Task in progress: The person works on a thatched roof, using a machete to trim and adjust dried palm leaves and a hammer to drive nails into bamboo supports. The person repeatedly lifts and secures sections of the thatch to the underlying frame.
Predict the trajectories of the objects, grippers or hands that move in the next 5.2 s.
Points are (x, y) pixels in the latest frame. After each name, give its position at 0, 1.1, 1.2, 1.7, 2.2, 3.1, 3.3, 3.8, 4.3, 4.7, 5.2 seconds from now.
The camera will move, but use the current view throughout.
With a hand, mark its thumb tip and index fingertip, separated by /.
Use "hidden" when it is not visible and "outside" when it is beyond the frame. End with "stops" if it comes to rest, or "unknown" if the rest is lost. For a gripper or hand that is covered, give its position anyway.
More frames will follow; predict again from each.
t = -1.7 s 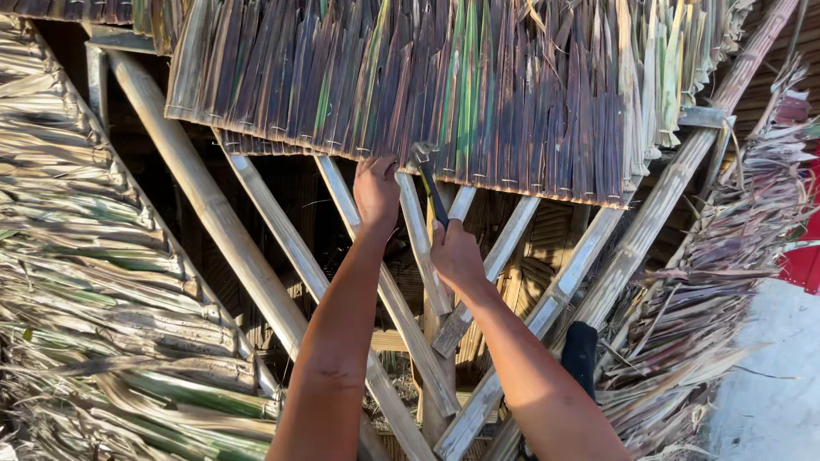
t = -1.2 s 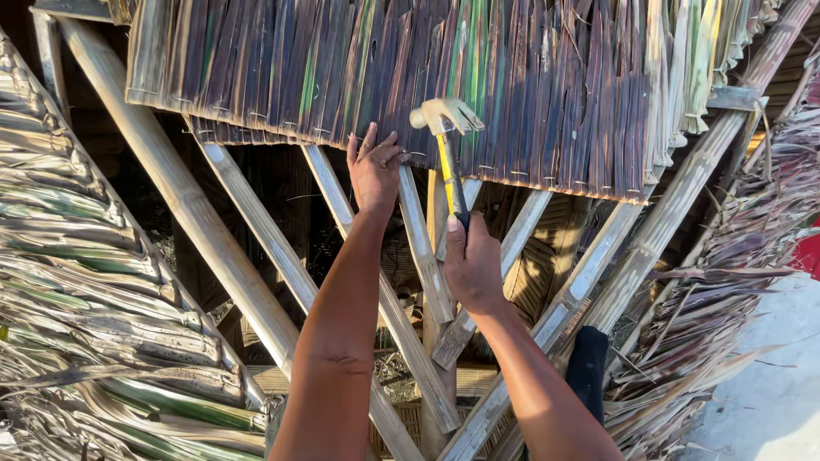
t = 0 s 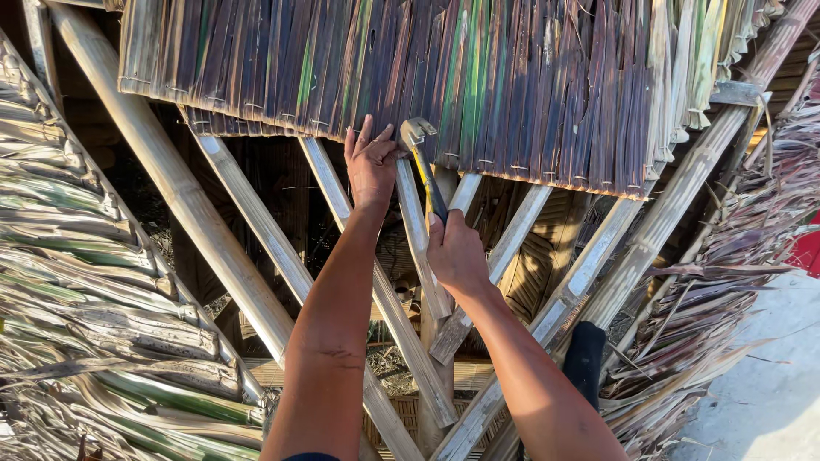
claw hammer with yellow and black handle: (427, 177) (433, 182) (443, 188) (445, 190) (457, 176) (447, 191) (477, 174) (479, 295) hidden outside outside
purple and green palm thatch panel: (391, 64) (420, 34) (430, 37) (417, 37) (402, 48) (398, 61) (387, 56) (425, 51) stops
left hand: (397, 149)/(398, 147) (395, 152)/(398, 149) (393, 154)/(397, 149) (355, 127)/(354, 132) (356, 138)/(356, 142) (358, 139)/(358, 146) (356, 141)/(358, 146) (353, 215)/(360, 216) unknown
right hand: (434, 213)/(445, 225) (440, 217)/(437, 234) (442, 218)/(438, 238) (444, 224)/(441, 241) (455, 223)/(451, 243) (453, 217)/(455, 223) (449, 219)/(451, 221) (469, 324)/(477, 349) unknown

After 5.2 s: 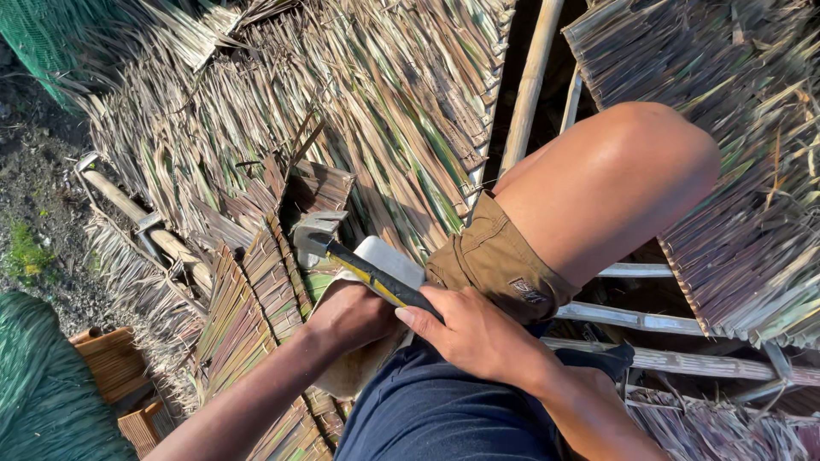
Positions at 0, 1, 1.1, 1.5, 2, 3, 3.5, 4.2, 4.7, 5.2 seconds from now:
claw hammer with yellow and black handle: (366, 274) outside (770, 146) (636, 208) (619, 121) (608, 110) (612, 106) (607, 92) (616, 125) (617, 124)
purple and green palm thatch panel: (730, 179) (730, 179) (730, 179) (730, 179) (730, 179) (688, 114) (685, 122) (689, 118) (708, 118) (696, 114)
left hand: (394, 315)/(398, 307) (642, 8)/(638, 10) (616, 44)/(621, 40) (568, 120)/(569, 118) (566, 117)/(567, 114) (581, 61)/(584, 57) (578, 82)/(583, 78) (575, 82)/(583, 76) (598, 84)/(576, 77) (598, 91)/(580, 103)
right hand: (405, 310)/(426, 314) (803, 182)/(765, 207) (751, 184)/(726, 207) (627, 219)/(618, 232) (613, 135)/(604, 145) (599, 128)/(600, 139) (603, 123)/(598, 138) (600, 112)/(596, 127) (603, 141)/(599, 156) (606, 140)/(599, 154)

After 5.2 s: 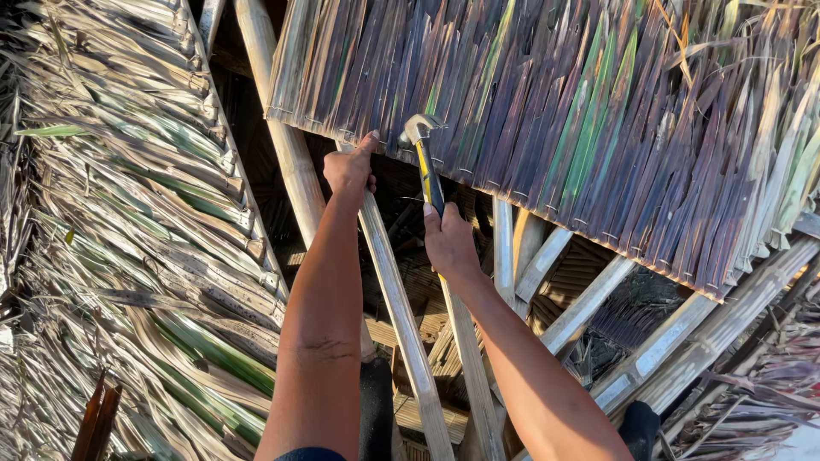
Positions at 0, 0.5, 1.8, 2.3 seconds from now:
claw hammer with yellow and black handle: (427, 173) (373, 143) (502, 264) (638, 368)
purple and green palm thatch panel: (512, 96) (507, 89) (569, 92) (569, 92)
left hand: (377, 133)/(371, 158) (375, 134)/(369, 160) (350, 150)/(349, 146) (478, 297)/(489, 285)
right hand: (427, 207)/(435, 224) (380, 180)/(397, 188) (497, 304)/(488, 318) (608, 454)/(598, 422)

